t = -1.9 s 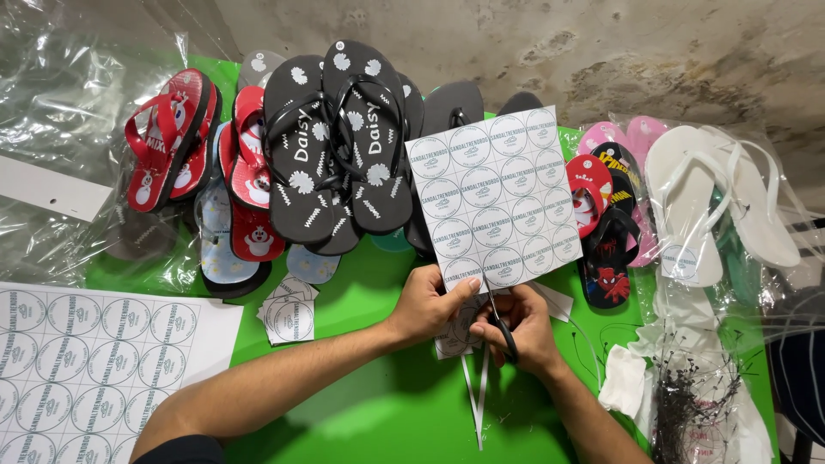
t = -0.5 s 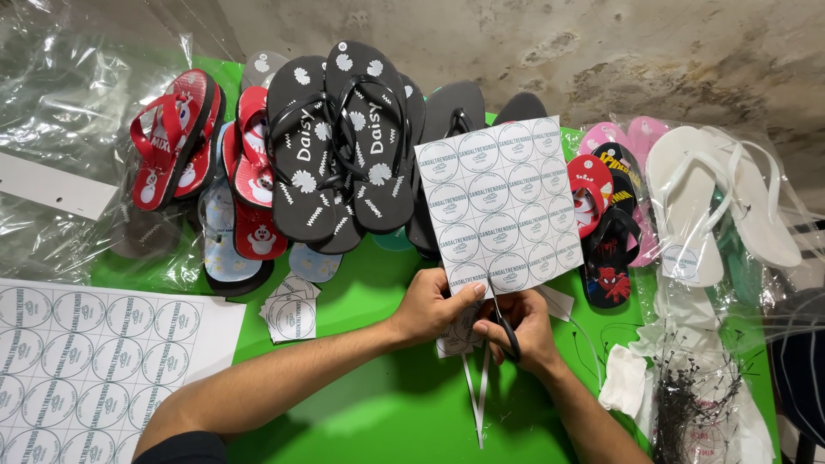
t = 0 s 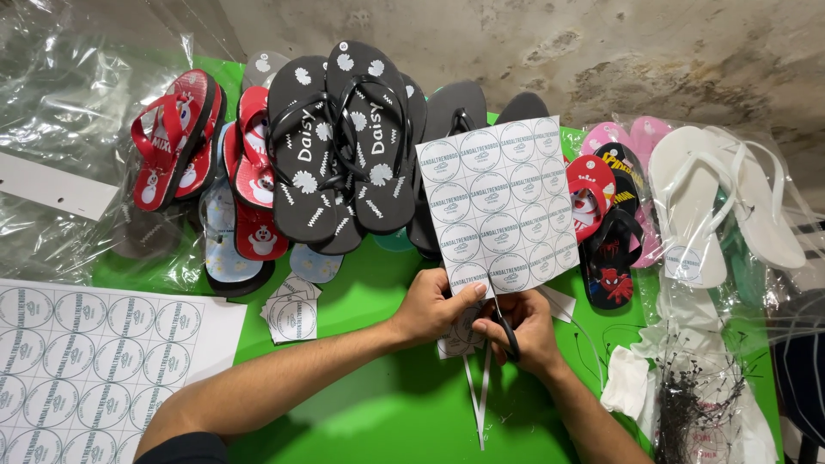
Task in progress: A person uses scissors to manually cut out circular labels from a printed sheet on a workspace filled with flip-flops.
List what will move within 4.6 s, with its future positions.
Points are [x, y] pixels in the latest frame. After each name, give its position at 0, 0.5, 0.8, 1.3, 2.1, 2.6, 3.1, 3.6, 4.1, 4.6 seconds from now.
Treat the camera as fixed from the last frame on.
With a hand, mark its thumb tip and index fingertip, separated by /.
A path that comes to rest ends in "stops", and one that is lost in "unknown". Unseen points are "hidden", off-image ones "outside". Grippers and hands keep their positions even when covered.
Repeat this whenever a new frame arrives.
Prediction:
right hand: [474, 322]/[485, 300] [473, 321]/[486, 302] [474, 322]/[486, 301] [475, 323]/[485, 306] [474, 321]/[485, 304] [474, 321]/[486, 305] [473, 323]/[483, 322] stops

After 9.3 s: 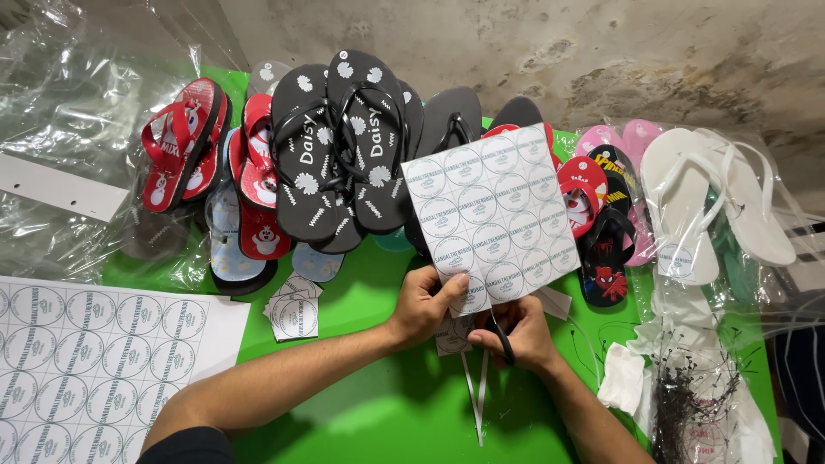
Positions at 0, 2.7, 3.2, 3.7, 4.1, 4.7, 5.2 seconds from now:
small square sheet of printed circular labels: [491, 217] [419, 194] [427, 210] [428, 216] [434, 217] [434, 215] [440, 219]
black-handled scissors: [498, 329] hidden [485, 344] [488, 339] stops
left hand: [464, 273]/[460, 293] [454, 274]/[474, 304] [457, 282]/[461, 310] [470, 290]/[469, 318] [480, 293]/[484, 316] [468, 281]/[469, 316] [486, 294]/[475, 322]
right hand: [466, 331]/[478, 321] outside [462, 367]/[467, 343] [462, 342]/[468, 316] [459, 345]/[465, 319] [462, 339]/[470, 317] [463, 338]/[471, 320]

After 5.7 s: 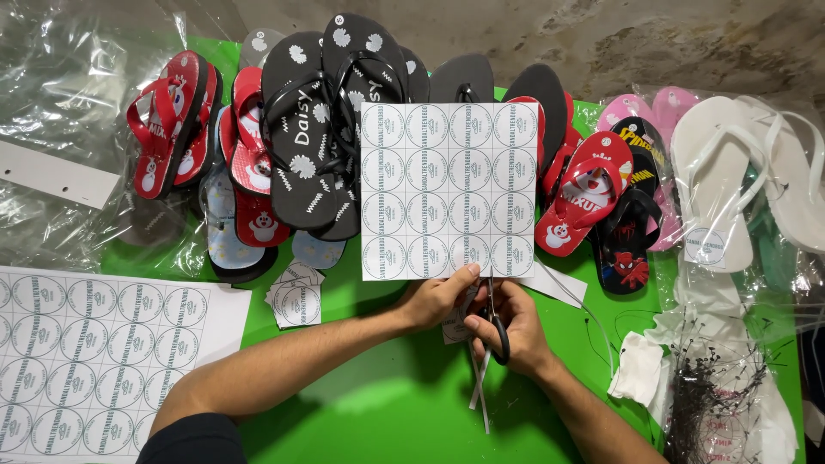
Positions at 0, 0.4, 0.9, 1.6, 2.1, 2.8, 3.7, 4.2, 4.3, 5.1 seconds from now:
left hand: [485, 271]/[483, 296] [483, 281]/[492, 289] [484, 283]/[492, 279] [491, 282]/[498, 284] [494, 275]/[498, 270] [496, 274]/[495, 266] [507, 279]/[504, 277] [500, 274]/[496, 274] stops
right hand: [467, 318]/[474, 298] [470, 314]/[478, 298] [472, 313]/[480, 297] [469, 312]/[478, 294] [469, 313]/[489, 283] stops

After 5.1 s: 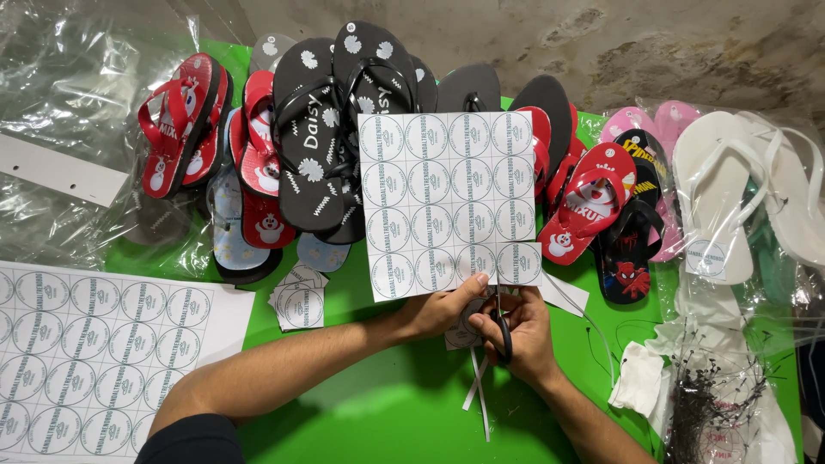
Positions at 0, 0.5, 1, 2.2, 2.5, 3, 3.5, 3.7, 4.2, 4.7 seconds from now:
left hand: [506, 280]/[502, 286] [504, 280]/[499, 286] [502, 279]/[497, 283] [494, 280]/[492, 286] [487, 278]/[483, 303] [486, 275]/[501, 279] [488, 281]/[504, 265] [489, 280]/[507, 263] [485, 281]/[500, 266] [480, 279]/[472, 308]

